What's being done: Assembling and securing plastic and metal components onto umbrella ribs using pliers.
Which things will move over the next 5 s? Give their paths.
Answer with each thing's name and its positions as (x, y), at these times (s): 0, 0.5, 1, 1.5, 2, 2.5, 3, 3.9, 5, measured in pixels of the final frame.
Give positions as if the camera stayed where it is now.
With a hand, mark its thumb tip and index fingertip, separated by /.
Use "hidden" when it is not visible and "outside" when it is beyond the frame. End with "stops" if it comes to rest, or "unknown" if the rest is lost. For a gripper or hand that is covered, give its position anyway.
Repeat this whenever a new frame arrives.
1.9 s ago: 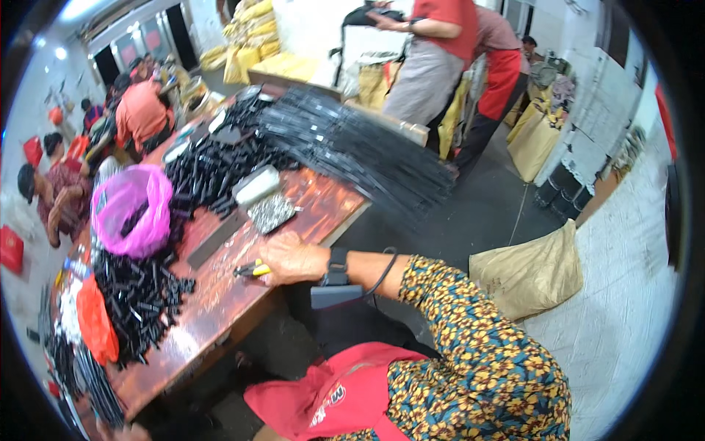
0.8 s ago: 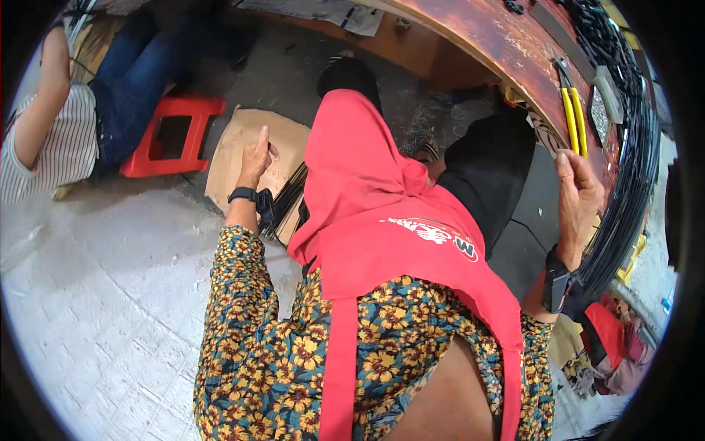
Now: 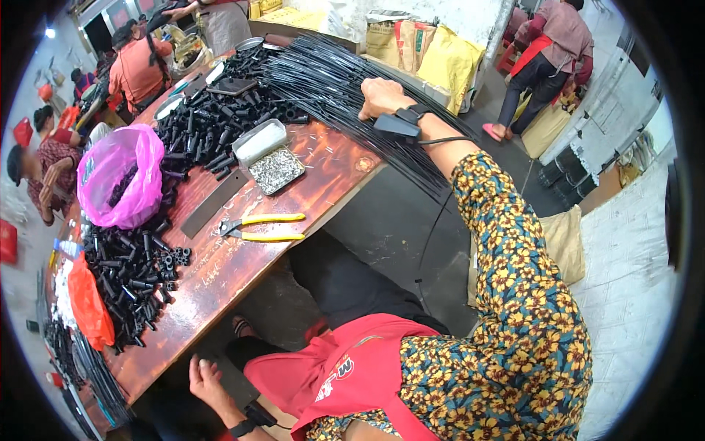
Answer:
yellow-handled pliers: (260, 227) (260, 227) (260, 227) (269, 245) (257, 235) (253, 234) stops
bundle of black umbrella ribs: hidden (354, 70) (326, 54) (338, 27) (267, 13) (223, 236) (258, 352) (195, 343) (137, 308)
left hand: (204, 363)/(196, 356) (225, 319)/(220, 306) (285, 233)/(267, 210) (298, 278)/(292, 248) (278, 266)/(272, 239) (247, 261)/(281, 254) (170, 318)/(196, 291) (138, 309)/(154, 271) (122, 300)/(131, 249)
right hand: (362, 112)/(376, 101) (363, 84)/(370, 84) (333, 57)/(341, 65) outside/(305, 4) (281, 65)/(287, 81) (281, 266)/(280, 230) (324, 251)/(326, 245) (363, 197)/(348, 202) (244, 345)/(238, 356)

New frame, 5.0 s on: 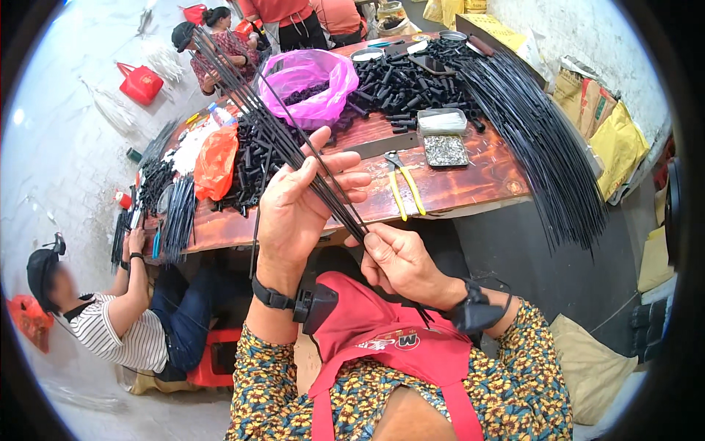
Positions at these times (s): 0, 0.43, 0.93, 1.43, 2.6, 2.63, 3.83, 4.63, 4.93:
yellow-handled pliers: (403, 183) (403, 183) (403, 183) (403, 183) (403, 183) (403, 183) (420, 178) (429, 184) (429, 184)
bundle of black umbrella ribs: (308, 171) (309, 177) (327, 173) (334, 146) (341, 162) (339, 161) (329, 103) (344, 165) (344, 183)
left hand: (306, 157)/(328, 134) (307, 157)/(321, 139) (308, 156)/(336, 146) (280, 139)/(314, 136) (326, 126)/(368, 119) (326, 125)/(367, 118) (327, 72)/(352, 70) (378, 200)/(392, 201) (385, 225)/(398, 220)
right hand: (366, 241)/(351, 249) (358, 239)/(346, 240) (371, 216)/(376, 232) (392, 169)/(388, 183) (372, 240)/(359, 241) (373, 236)/(360, 240) (425, 201)/(437, 181) (376, 249)/(371, 229) (376, 255)/(371, 228)

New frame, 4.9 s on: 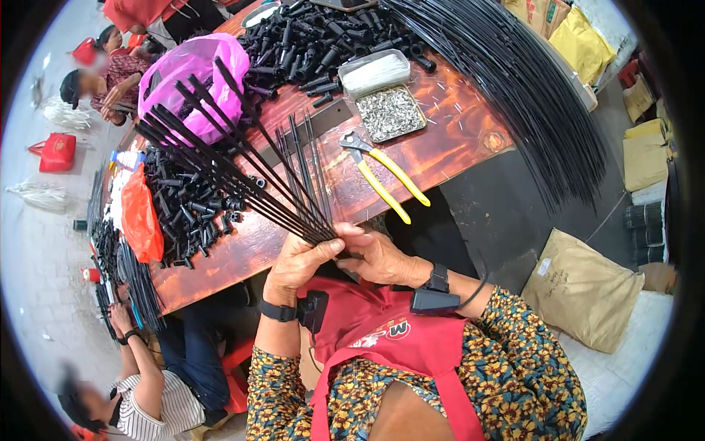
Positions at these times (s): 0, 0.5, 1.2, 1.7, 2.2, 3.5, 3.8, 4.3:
bundle of black umbrella ribs: (275, 198) (287, 225) (315, 232) (314, 234) (317, 233) (310, 206) (310, 197) (313, 225)
left hand: (341, 243)/(356, 228) (343, 246)/(350, 222) (285, 141)/(280, 149) (277, 129)/(275, 136) (276, 121)/(276, 126) (264, 198)/(263, 136) (266, 161)/(279, 127) (256, 153)/(275, 135)
right hand: (344, 262)/(328, 233) (344, 252)/(334, 241) (354, 241)/(341, 233) (356, 245)/(341, 243) (355, 244)/(340, 237) (355, 250)/(350, 243) (351, 248)/(361, 242) (399, 263)/(401, 246)

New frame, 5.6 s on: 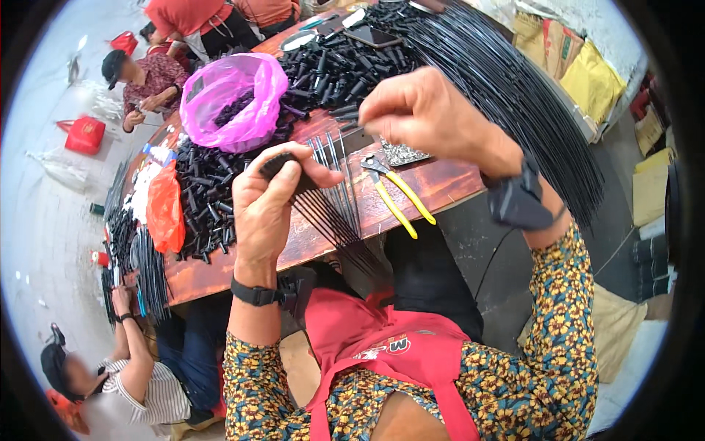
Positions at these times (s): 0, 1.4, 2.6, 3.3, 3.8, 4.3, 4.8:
thin silver wire: (358, 130) (309, 151) (311, 142) (312, 144) (306, 146) stops
left hand: (292, 162)/(307, 151) (304, 163)/(318, 149) (310, 161)/(325, 143) (310, 160)/(326, 146) (308, 159)/(324, 146) (305, 158)/(323, 143) (320, 163)/(332, 148)
right hand: (377, 123)/(367, 122) (353, 147)/(315, 152) (349, 131)/(312, 139) (348, 136)/(313, 142) (338, 142)/(308, 141) (337, 140)/(312, 141) (342, 129)/(310, 137)

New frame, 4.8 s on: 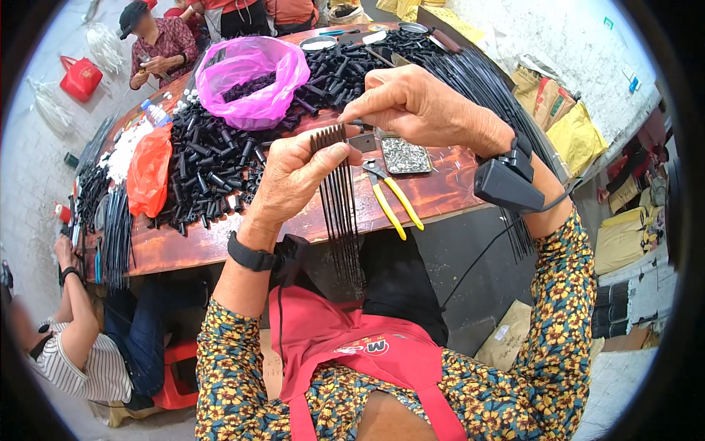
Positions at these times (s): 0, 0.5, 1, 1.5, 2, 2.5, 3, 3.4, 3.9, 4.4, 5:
bundle of black umbrella ribs: (340, 209) (345, 210) (337, 211) (331, 233) (334, 254) (337, 248) (335, 248) (338, 257) stops
thin silver wire: (336, 126) (336, 128) (320, 137) (249, 198) (311, 385) (317, 288) (304, 241) (305, 371) (305, 351) (306, 333) (323, 366)
thin silver wire: hidden hidden hidden hidden hidden hidden (394, 123) (339, 142) stops
left hand: (344, 145)/(355, 136) (348, 148)/(359, 143) (336, 149)/(349, 142) (333, 189)/(321, 148) (343, 193)/(334, 159) (350, 197)/(334, 161) (351, 203)/(335, 166) (354, 204)/(338, 164) unknown
right hand: (373, 120)/(345, 118) (354, 121)/(320, 95) (355, 232)/(365, 207) (319, 244)/(304, 225) (336, 293)/(334, 281) (415, 119)/(410, 117) (406, 119)/(403, 119) (360, 144)/(339, 137) (360, 143)/(338, 139) (360, 142)/(335, 139) (348, 140)/(335, 139)

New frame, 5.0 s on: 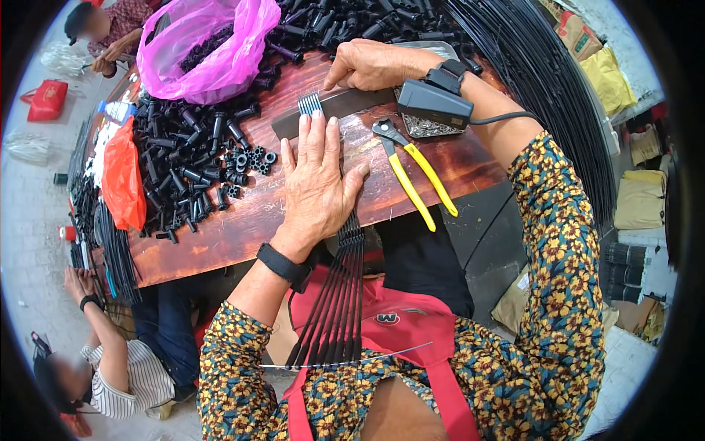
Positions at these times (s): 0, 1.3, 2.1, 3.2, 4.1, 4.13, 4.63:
thin silver wire: (346, 362) (336, 330) hidden (300, 338) (326, 339) (327, 340) (330, 348)
thin silver wire: (326, 92) (317, 95) (415, 56) (412, 56) (332, 88) stops
right hand: (343, 84)/(326, 85) (330, 87)/(319, 88) (432, 53)/(428, 49) (429, 51)/(427, 51) (360, 81)/(327, 75) stops

